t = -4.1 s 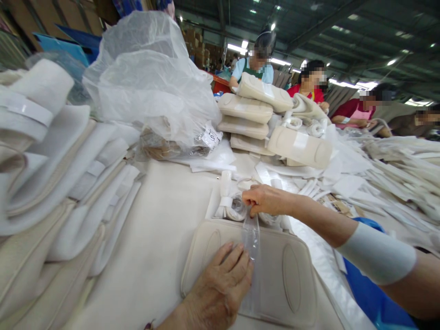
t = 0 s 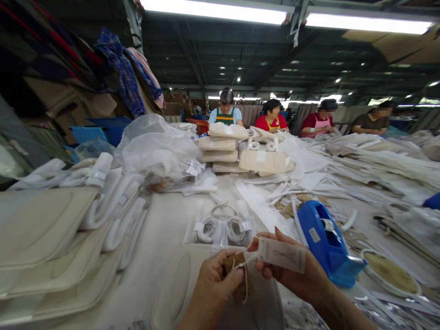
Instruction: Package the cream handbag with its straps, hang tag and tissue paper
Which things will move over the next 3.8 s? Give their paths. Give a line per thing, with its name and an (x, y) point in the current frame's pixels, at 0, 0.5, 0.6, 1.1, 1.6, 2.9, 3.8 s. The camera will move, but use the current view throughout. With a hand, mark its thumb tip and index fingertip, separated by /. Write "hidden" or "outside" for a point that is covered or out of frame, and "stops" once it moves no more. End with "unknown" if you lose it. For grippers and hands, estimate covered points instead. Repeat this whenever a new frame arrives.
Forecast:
hang tag with string: (265, 259) (260, 279) (260, 280) (256, 283) (252, 279) (254, 270) (262, 298)
left hand: (248, 269)/(249, 261) (236, 279)/(239, 265) (234, 284)/(243, 275) (240, 281)/(243, 262) (238, 279)/(236, 248) (240, 251)/(237, 259) (243, 230)/(238, 237)
right hand: (274, 231)/(257, 241) (278, 263)/(256, 254) (277, 264)/(256, 255) (279, 278)/(261, 269) (279, 279)/(259, 267) (269, 269)/(256, 249) (273, 312)/(271, 301)

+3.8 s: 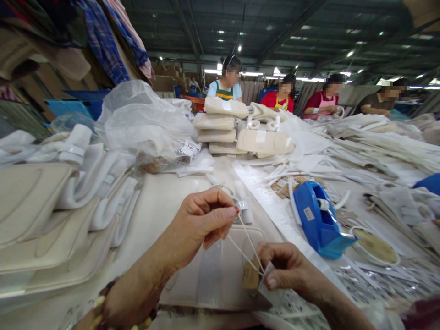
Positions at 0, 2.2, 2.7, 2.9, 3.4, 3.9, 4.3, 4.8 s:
hang tag with string: (258, 277) (242, 199) (235, 198) (236, 196) (227, 192) (227, 188) stops
left hand: (240, 210)/(234, 216) (225, 194)/(229, 193) unknown
right hand: (267, 287)/(266, 276) (229, 190)/(227, 192) (236, 193)/(234, 192) (240, 181)/(236, 182) (226, 180)/(227, 183) (226, 179)/(225, 183) (230, 182)/(229, 185) (225, 186)/(227, 189)

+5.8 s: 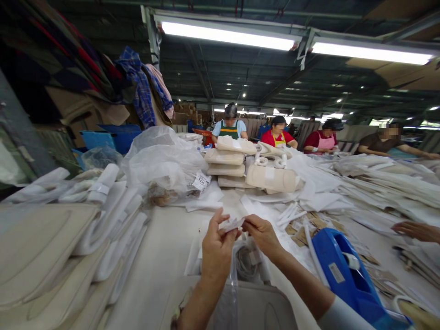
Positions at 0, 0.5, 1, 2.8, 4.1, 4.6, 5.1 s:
cream handbag: (239, 303) (239, 303) (239, 303) (239, 303) (239, 303) (232, 323) (233, 312)
hang tag with string: (232, 225) (247, 197) (245, 239) stops
left hand: (234, 229)/(228, 217) (239, 234)/(247, 233) (217, 243)/(213, 222) unknown
right hand: (240, 222)/(238, 225) (248, 201)/(247, 211) (270, 258)/(270, 246) (267, 207)/(264, 206) unknown

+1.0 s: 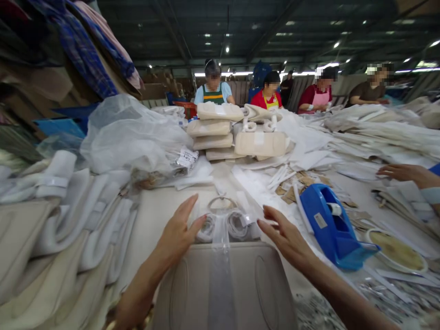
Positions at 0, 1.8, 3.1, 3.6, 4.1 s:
cream handbag: (223, 282) (223, 282) (223, 282) (249, 279) (248, 268)
white tissue paper strip: hidden hidden (295, 279) (337, 289) (312, 277)
right hand: (258, 220)/(259, 209) (257, 174)/(254, 173) unknown

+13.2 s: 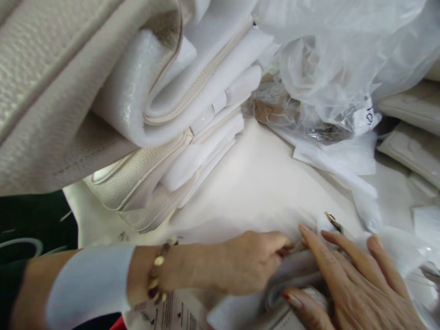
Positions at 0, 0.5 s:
white tissue paper strip: (302, 240) (297, 248)
left hand: (282, 269)/(298, 262) outside

